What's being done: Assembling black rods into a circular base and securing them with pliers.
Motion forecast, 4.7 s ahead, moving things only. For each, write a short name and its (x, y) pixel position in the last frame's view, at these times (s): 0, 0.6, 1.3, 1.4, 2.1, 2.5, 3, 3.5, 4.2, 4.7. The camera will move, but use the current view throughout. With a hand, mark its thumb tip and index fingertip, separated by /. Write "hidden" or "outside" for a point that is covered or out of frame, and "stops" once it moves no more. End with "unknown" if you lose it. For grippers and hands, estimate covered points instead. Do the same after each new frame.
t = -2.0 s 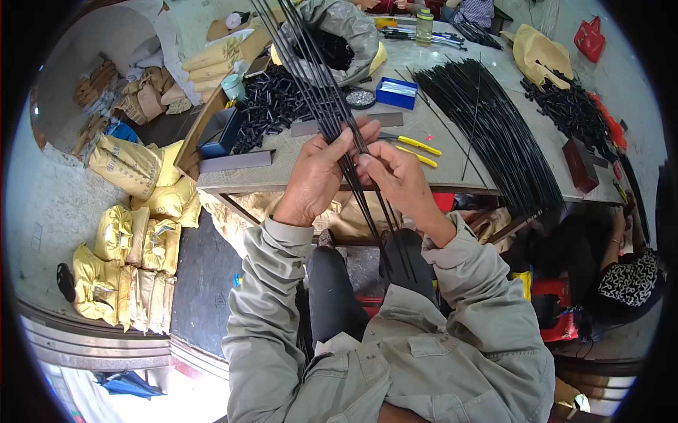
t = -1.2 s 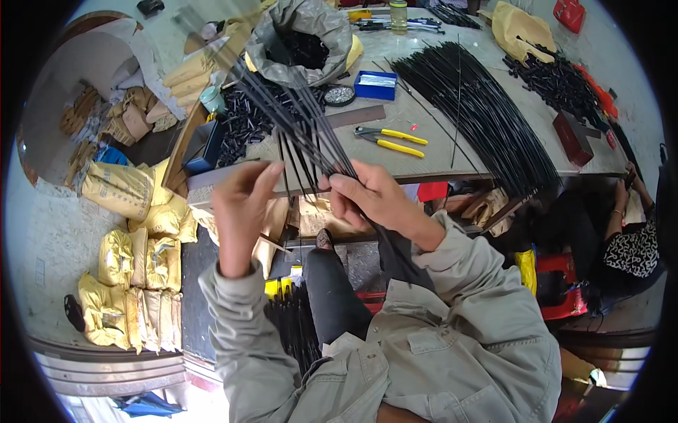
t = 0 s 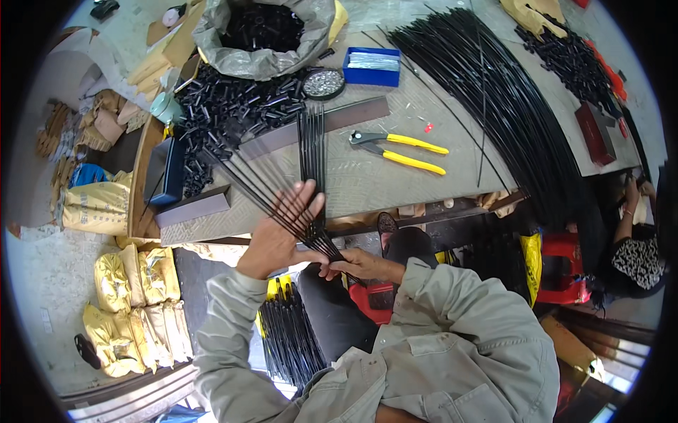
bundle of black umbrella ribs: (312, 217) (326, 200) (324, 200) (325, 201) (325, 199) (326, 208) (324, 207) (325, 207) (327, 208) (328, 221)
left hand: (323, 257)/(316, 193) (337, 218)/(339, 179) (342, 229)/(335, 175) (339, 231)/(334, 176) (333, 218)/(333, 170) (323, 208)/(327, 170) (319, 203)/(326, 169) (337, 215)/(327, 167) (342, 223)/(333, 169) (350, 239)/(332, 179)
right hand: (334, 264)/(325, 264) (324, 98)/(331, 93) (376, 60)/(378, 59) (380, 61)/(381, 60) (332, 100)/(327, 98) (349, 100)/(339, 98) (342, 99)/(333, 98) (333, 97)/(329, 97) (335, 95)/(336, 95) (375, 58)/(375, 60)

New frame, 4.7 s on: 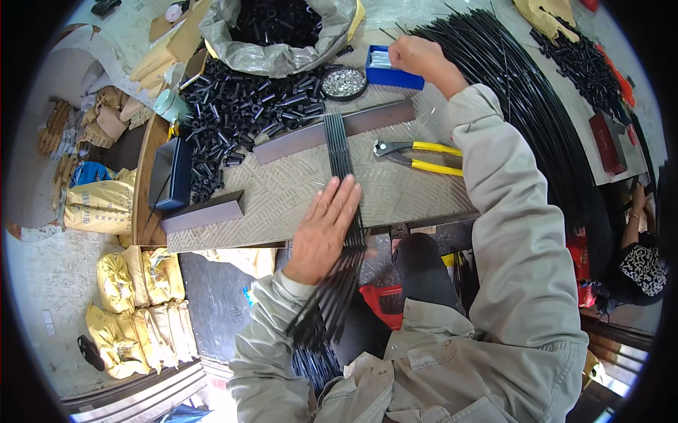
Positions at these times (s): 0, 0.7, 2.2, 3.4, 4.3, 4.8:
bundle of black umbrella ribs: (352, 231) (354, 234) (358, 236) (354, 213) (354, 269) (360, 264)
thin silver wire: (344, 104) (345, 114) (340, 114) (320, 101) (328, 133) (331, 129)
left hand: (375, 249)/(357, 185) (376, 257)/(355, 193) (381, 259)/(361, 192) (367, 223)/(360, 178) (381, 246)/(393, 201) (388, 250)/(401, 214)
right hand: (398, 56)/(398, 58) (365, 104)/(357, 105) (349, 104)/(347, 105) (398, 53)/(401, 57) (444, 223)/(425, 233) (453, 221)/(424, 237)

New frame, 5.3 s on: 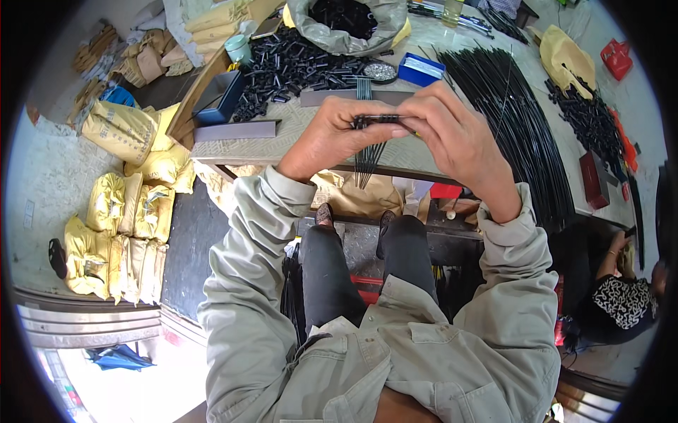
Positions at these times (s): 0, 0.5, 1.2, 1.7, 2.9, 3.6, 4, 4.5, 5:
bundle of black umbrella ribs: (370, 140) (369, 140) (371, 145) (424, 232) (364, 278) (360, 247) (362, 251) (357, 273) (375, 285)
thin silver wire: (362, 78) (363, 77) (368, 80) hidden hidden hidden hidden hidden (382, 223)
thin silver wire: (390, 116) (381, 116) hidden hidden (362, 268) hidden hidden hidden (383, 216)
black plastic notched cap: hidden hidden hidden hidden hidden hidden (293, 84) (323, 141) (375, 200)
black plastic runner tube: hidden hidden hidden hidden hidden hidden hidden (336, 124) (393, 184)
left hand: (393, 135)/(404, 117) (385, 141)/(392, 124) (378, 181)/(382, 139) (361, 206)/(344, 182) (372, 274)/(389, 281) (363, 213)/(374, 218) (364, 213)/(375, 216) (355, 213)/(366, 220) (361, 224)/(373, 228)
right hand: (416, 122)/(412, 108) (420, 123)/(416, 111) (394, 174)/(393, 162) (548, 336)/(549, 326) (388, 275)/(373, 260) (344, 70)/(343, 67) (294, 87)/(298, 83) (319, 136)/(314, 129) (376, 194)/(368, 190)

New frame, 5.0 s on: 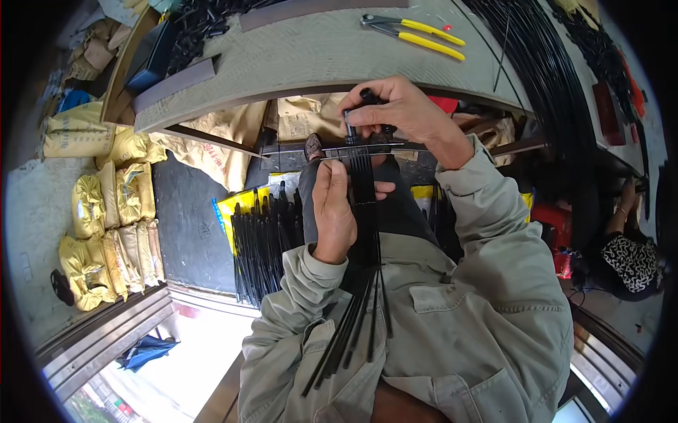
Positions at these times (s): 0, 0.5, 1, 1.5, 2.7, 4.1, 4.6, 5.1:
bundle of black umbrella ribs: (367, 238) (375, 244) (379, 245) (380, 246) (366, 246) (364, 255) stops
thin silver wire: (366, 154) (377, 173) (382, 178) (382, 176) (350, 165) (341, 165) (365, 174) (371, 169)
thin silver wire: (366, 146) (378, 163) (384, 170) (385, 167) (350, 155) (340, 159) (358, 178) (351, 177)
black plastic notched cap: (351, 127) (348, 150) (346, 152) (352, 157) (328, 154) (319, 161) hidden hidden
black plastic runner tube: (373, 102) (360, 110) (350, 113) (357, 117) (404, 161) (373, 183) (360, 133) (346, 132)
left hand: (336, 160)/(354, 163) (356, 187)/(348, 166) (364, 190)/(346, 160) (365, 189)/(350, 165) (343, 177)/(332, 161) (319, 184)/(323, 167) (351, 183)/(352, 167) (349, 184)/(345, 163)
right hand: (351, 118)/(340, 114) (342, 132)/(342, 129) (330, 135)/(341, 133) (334, 144)/(350, 136) (387, 147)/(377, 142) (344, 192)/(342, 184) (333, 132)/(324, 127) (335, 146)/(325, 116)

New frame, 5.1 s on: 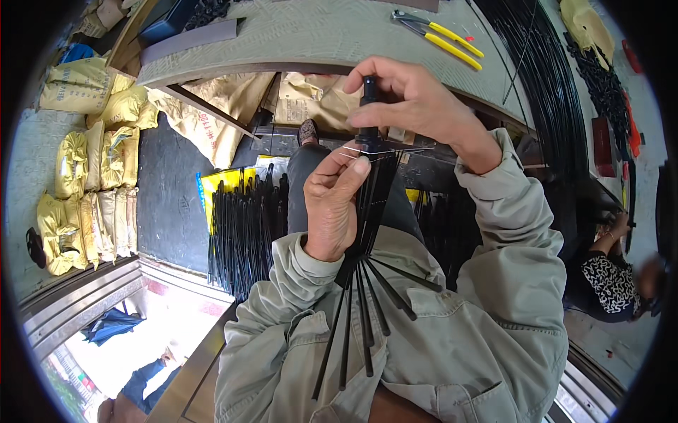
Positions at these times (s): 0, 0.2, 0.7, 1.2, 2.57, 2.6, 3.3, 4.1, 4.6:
bundle of black umbrella ribs: (363, 243) (362, 244) (361, 243) (361, 244) (353, 251) (353, 252) (337, 209) (252, 213) (251, 212)
thin silver wire: (383, 152) (381, 150) (361, 152) (363, 153) (317, 158) (318, 159) (373, 151) (280, 186) (279, 182)
thin silver wire: (362, 158) (360, 157) (352, 158) (353, 160) (322, 162) (323, 163) (374, 157) (285, 190) (284, 186)
black plastic runner tube: (369, 111) (363, 110) (358, 115) (361, 116) (278, 138) (278, 139) (328, 111) (225, 170) (224, 167)
left hand: (360, 164)/(358, 144) (360, 164)/(355, 141) (357, 162)/(348, 137) (356, 166)/(352, 140) (286, 178)/(302, 147) (286, 179)/(302, 147) (331, 173)/(326, 133) (253, 203)/(242, 180) (258, 200)/(247, 178)
right hand: (356, 122)/(349, 92) (340, 121)/(360, 93) (323, 128)/(357, 95) (328, 131)/(357, 96) (317, 185)/(311, 187) (319, 185)/(313, 185) (342, 178)/(338, 167) (278, 203)/(290, 187) (275, 200)/(278, 189)

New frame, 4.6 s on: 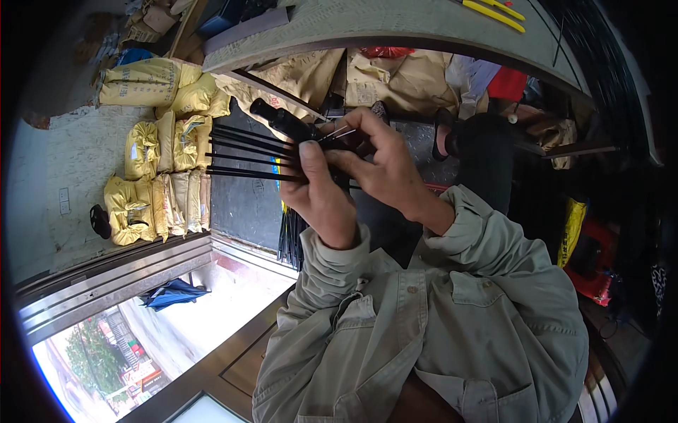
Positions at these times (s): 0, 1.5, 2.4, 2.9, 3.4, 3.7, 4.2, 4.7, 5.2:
bundle of black umbrella ribs: (307, 161) (306, 164) (313, 184) (337, 159) (368, 144) (371, 148) (376, 162) (366, 230) (347, 223)
thin silver wire: (334, 134) (335, 156) (341, 165) (351, 146) (407, 145) (407, 153) (407, 160) (407, 214) (394, 206)
thin silver wire: (338, 137) (335, 160) (342, 169) (351, 149) (406, 148) (405, 157) hidden hidden hidden
black plastic runner tube: (282, 121) (286, 141) (302, 170) (312, 143) (383, 132) (385, 138) (388, 151) (390, 217) (367, 215)
yellow-handled pliers: (489, 8) (489, 8) (489, 8) (489, 8) outside (467, 113) (464, 155) (471, 221) (464, 212)
left hand: (311, 147)/(304, 130) (295, 170)/(312, 138) (310, 187)/(335, 156) (370, 142)/(349, 123) (412, 149)/(401, 136) (410, 156)/(397, 143) (408, 165)/(393, 153) (413, 241)/(427, 191) (409, 246)/(422, 187)
right hand: (330, 152)/(334, 142) (336, 170)/(344, 160) (344, 181)/(352, 157) (401, 116)/(390, 98) (486, 9)/(495, 9) (488, 102)/(480, 85) (482, 131)/(479, 124) (500, 235)/(483, 190) (503, 252)/(465, 211)

